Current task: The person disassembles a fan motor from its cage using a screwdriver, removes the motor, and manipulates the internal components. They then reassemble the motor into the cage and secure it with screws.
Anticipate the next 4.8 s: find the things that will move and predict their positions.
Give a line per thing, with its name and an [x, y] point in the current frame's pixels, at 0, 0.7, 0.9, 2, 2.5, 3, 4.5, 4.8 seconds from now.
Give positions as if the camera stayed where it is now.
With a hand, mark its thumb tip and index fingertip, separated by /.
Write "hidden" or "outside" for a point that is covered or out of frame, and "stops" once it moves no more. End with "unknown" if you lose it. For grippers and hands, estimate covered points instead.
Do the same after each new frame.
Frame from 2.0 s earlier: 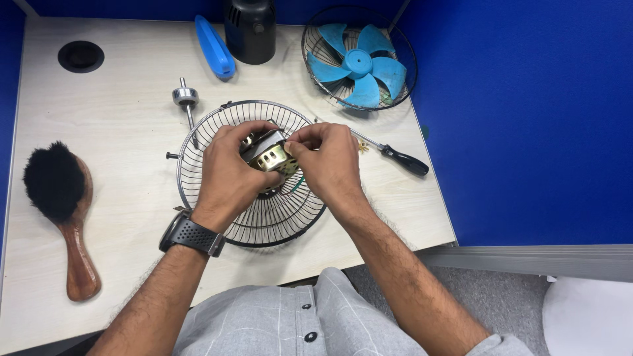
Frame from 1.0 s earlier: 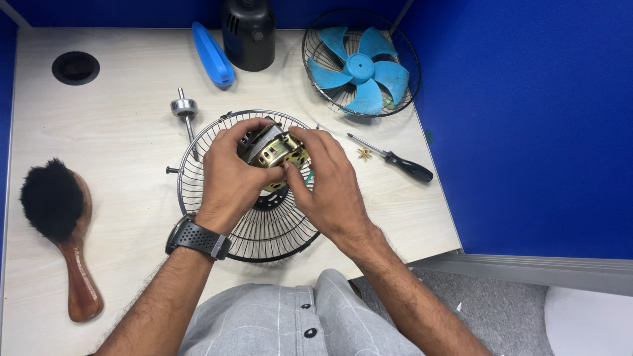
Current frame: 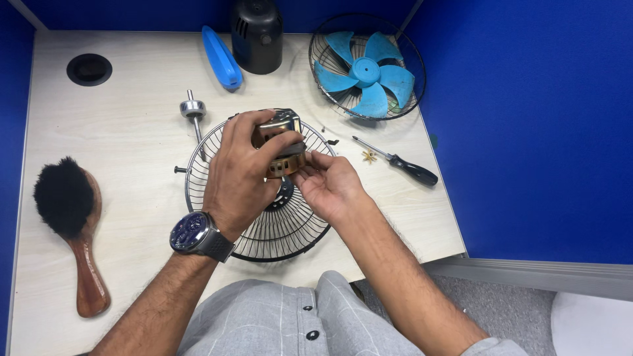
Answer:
brass-colored fan motor with wires: [281, 143] [272, 150] [272, 151] [276, 160] stops
left hand: [279, 169]/[296, 135] [283, 177]/[270, 129] [285, 179]/[272, 129] [288, 187]/[280, 136] [290, 191]/[283, 138] [292, 191]/[283, 140] [291, 190]/[284, 139] [290, 183]/[281, 136]
right hand: [317, 154]/[301, 153] [315, 139]/[309, 130] [311, 130]/[306, 118] [296, 149]/[296, 143] [296, 152]/[299, 147] [298, 156]/[299, 150] [299, 155]/[303, 152] [301, 162]/[301, 148]

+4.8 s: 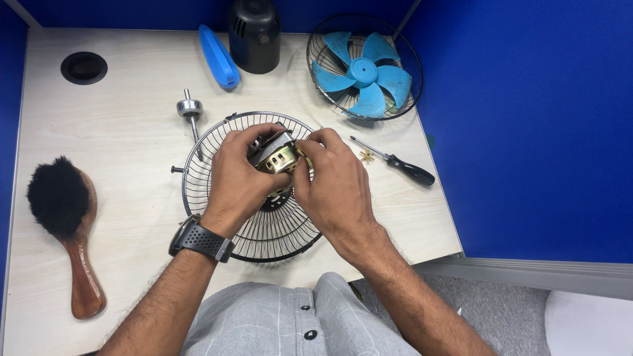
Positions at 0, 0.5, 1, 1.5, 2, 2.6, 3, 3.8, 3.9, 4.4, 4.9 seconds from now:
right hand: [300, 160]/[301, 146] [297, 160]/[295, 145] [294, 156]/[299, 147] [291, 155]/[301, 149] [288, 155]/[297, 143] [289, 157]/[298, 138] [287, 159]/[296, 141] [285, 164]/[292, 140] [285, 163]/[296, 134] [287, 166]/[296, 139] [285, 165]/[288, 138]

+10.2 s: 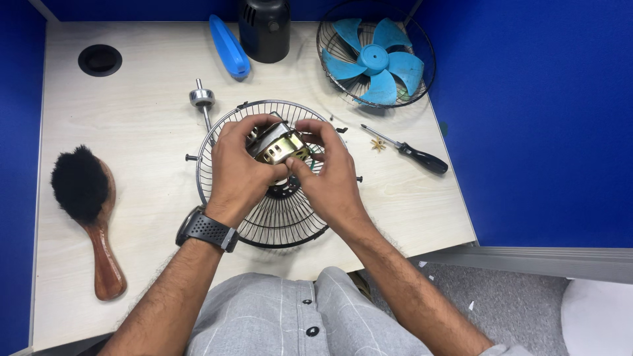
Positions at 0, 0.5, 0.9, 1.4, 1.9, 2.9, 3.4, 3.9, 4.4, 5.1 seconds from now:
brass-colored fan motor with wires: [279, 147] [300, 156] [307, 152] [317, 149] [314, 158] [320, 144] [327, 142] [326, 143] [322, 139] [300, 136]
left hand: [288, 169]/[276, 123] [294, 178]/[290, 114] [313, 187]/[289, 99] [310, 179]/[307, 132] [311, 168]/[311, 143] [313, 167]/[277, 101] [303, 156]/[301, 119] [294, 157]/[296, 122] [291, 150]/[290, 114] [314, 172]/[289, 107]
right hand: [290, 162]/[299, 129] [286, 169]/[313, 141] [316, 150]/[306, 144] [332, 147]/[316, 147] [329, 150]/[310, 161] [356, 137]/[309, 150] [373, 128]/[310, 147] [378, 143]/[312, 139] [372, 133]/[304, 139] [349, 131]/[292, 151]

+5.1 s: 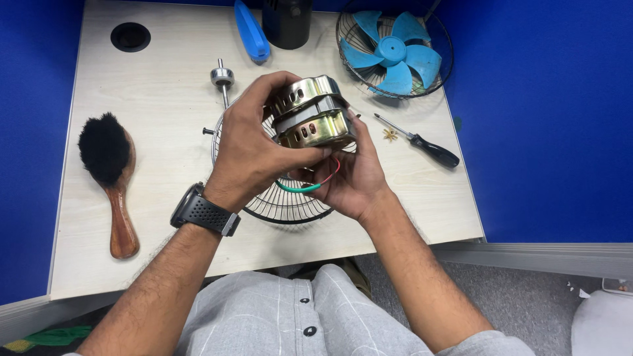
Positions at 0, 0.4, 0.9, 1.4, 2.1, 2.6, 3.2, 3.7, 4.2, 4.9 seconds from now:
brass-colored fan motor with wires: [311, 117] [317, 136] [315, 134] [296, 139] [293, 147] [292, 156] [231, 128] [271, 149] [237, 156] [243, 169]
left hand: [323, 153]/[301, 85] [321, 166]/[315, 102] [316, 185]/[297, 97] [301, 182]/[279, 119] [298, 189]/[280, 130] [302, 189]/[281, 141] [238, 140]/[229, 132] [280, 170]/[261, 147] [252, 168]/[233, 156] [260, 193]/[230, 174]
right hand: [361, 114]/[302, 133] [316, 121]/[305, 132] [344, 110]/[306, 122] [323, 113]/[287, 130] [309, 130]/[291, 144] [316, 139]/[297, 155] [329, 169]/[327, 166] [342, 162]/[340, 160] [331, 151]/[333, 149] [278, 143]/[273, 133]

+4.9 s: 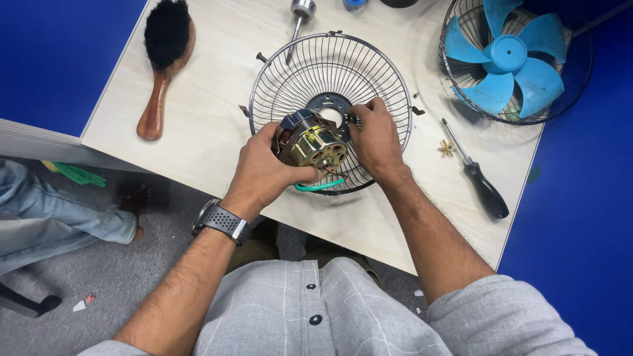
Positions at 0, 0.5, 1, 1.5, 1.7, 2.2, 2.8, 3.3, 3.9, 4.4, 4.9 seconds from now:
brass-colored fan motor with wires: [310, 143] [314, 130] [339, 145] [377, 136] [399, 134] [418, 158] [416, 166] [366, 159] [351, 148] [349, 151] [342, 144]
left hand: [316, 177]/[294, 140] [321, 165]/[297, 125] [344, 162]/[326, 132] [319, 145]/[319, 137] [309, 155]/[307, 144] [350, 129]/[352, 119] [348, 125]/[346, 125] [268, 92]/[265, 91] [238, 111]/[240, 104] [244, 101]/[241, 91] [337, 128]/[324, 91]
right hand: [350, 126]/[351, 113] [345, 123]/[344, 117] [368, 118]/[341, 131] [422, 124]/[380, 119] [448, 130]/[397, 117] [475, 152]/[420, 136] [468, 157]/[413, 146] [368, 138]/[387, 141] [333, 156]/[365, 125] [331, 165]/[357, 131] [369, 131]/[394, 118]

